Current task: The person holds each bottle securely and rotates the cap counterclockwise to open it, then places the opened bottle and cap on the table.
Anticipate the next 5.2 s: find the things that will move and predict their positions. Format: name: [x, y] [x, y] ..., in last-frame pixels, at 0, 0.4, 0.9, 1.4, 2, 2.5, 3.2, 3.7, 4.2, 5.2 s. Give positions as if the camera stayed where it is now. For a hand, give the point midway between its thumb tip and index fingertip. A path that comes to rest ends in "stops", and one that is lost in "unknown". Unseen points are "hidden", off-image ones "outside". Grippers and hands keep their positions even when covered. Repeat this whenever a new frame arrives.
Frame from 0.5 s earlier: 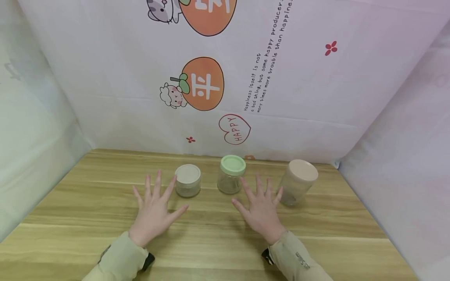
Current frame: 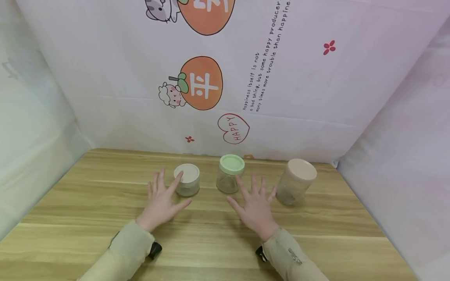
short clear jar: [187, 185] [187, 185] [187, 185] [188, 184] [188, 187] [187, 196] [187, 200] [193, 205] stops
off-white lid: [186, 174] [186, 174] [186, 174] [187, 174] [186, 177] [188, 185] [195, 195] [203, 204] stops
left hand: [191, 186] [194, 185] [195, 183] [194, 181] [193, 183] [190, 187] [195, 197] [204, 204] [203, 207] [201, 208]

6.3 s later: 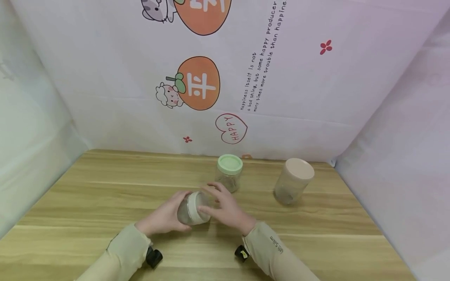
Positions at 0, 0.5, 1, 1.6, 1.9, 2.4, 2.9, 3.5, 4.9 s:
right hand: [202, 197] [201, 194] [198, 203] [200, 212] [202, 196] [200, 198] [199, 207] [200, 212] [200, 197]

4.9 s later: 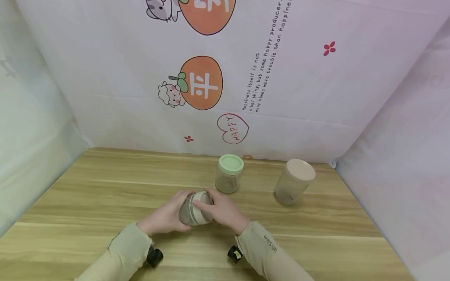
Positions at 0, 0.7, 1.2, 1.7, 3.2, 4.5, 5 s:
short clear jar: [190, 209] [191, 209] [191, 210] [191, 210] [195, 209] [135, 192] [117, 195]
off-white lid: [202, 207] [204, 208] [204, 209] [204, 210] [216, 208] [187, 215] [175, 216]
left hand: [199, 211] [199, 211] [198, 211] [198, 211] [199, 210] [140, 192] [124, 194]
right hand: [201, 196] [200, 203] [201, 208] [201, 212] [216, 211] [188, 218] [177, 219]

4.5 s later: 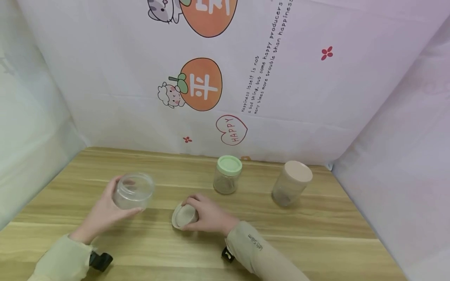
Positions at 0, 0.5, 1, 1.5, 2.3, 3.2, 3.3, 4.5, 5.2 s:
short clear jar: [134, 192] [116, 195] [112, 198] [116, 198] [154, 187] [172, 181] [173, 181] stops
off-white lid: [185, 215] [174, 216] [170, 214] stops
left hand: [139, 192] [122, 194] [118, 197] [121, 198] [159, 187] [176, 180] [176, 179] [175, 168] [174, 173]
right hand: [186, 218] [175, 219] [172, 217] [170, 217] [199, 206] [227, 204] [227, 204] [238, 193] [241, 186]

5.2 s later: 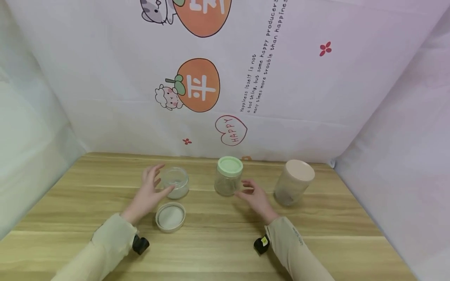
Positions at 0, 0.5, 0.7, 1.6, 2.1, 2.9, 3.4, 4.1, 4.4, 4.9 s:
medium clear jar: [228, 180] [228, 181] [228, 182] [227, 182] [228, 185] [229, 206] [222, 211] [216, 208] stops
green lid: [230, 165] [230, 166] [230, 166] [229, 166] [224, 168] [219, 196] [209, 204] [207, 196] stops
left hand: [174, 176] [176, 186] [177, 189] [189, 193] [194, 195] [212, 198] [222, 200] [220, 190] [220, 189] [218, 187]
right hand: [242, 186] [240, 179] [237, 177] [232, 175] [233, 177] [230, 203] [220, 210] [215, 204] stops

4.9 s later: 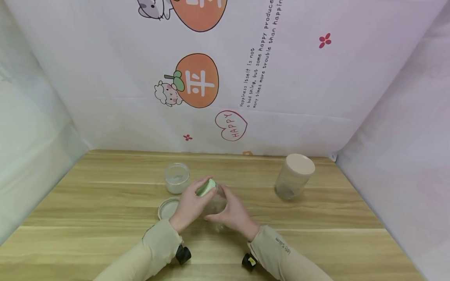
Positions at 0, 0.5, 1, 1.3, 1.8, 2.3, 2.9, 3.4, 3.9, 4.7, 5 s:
medium clear jar: [215, 202] [215, 200] [221, 202] [224, 206] [229, 217] [237, 219] [252, 203] [278, 191] [279, 191] [275, 193] [271, 193]
green lid: [206, 189] [205, 192] [207, 198] [209, 202] [212, 214] [215, 216] [212, 206] [232, 221] [232, 219] [232, 214] [232, 215]
left hand: [219, 182] [217, 181] [215, 196] [220, 204] [221, 220] [225, 220] [219, 208] [238, 224] [236, 218] [234, 215] [234, 215]
right hand: [215, 200] [219, 200] [222, 204] [223, 207] [230, 218] [237, 221] [258, 205] [282, 191] [281, 191] [278, 193] [275, 193]

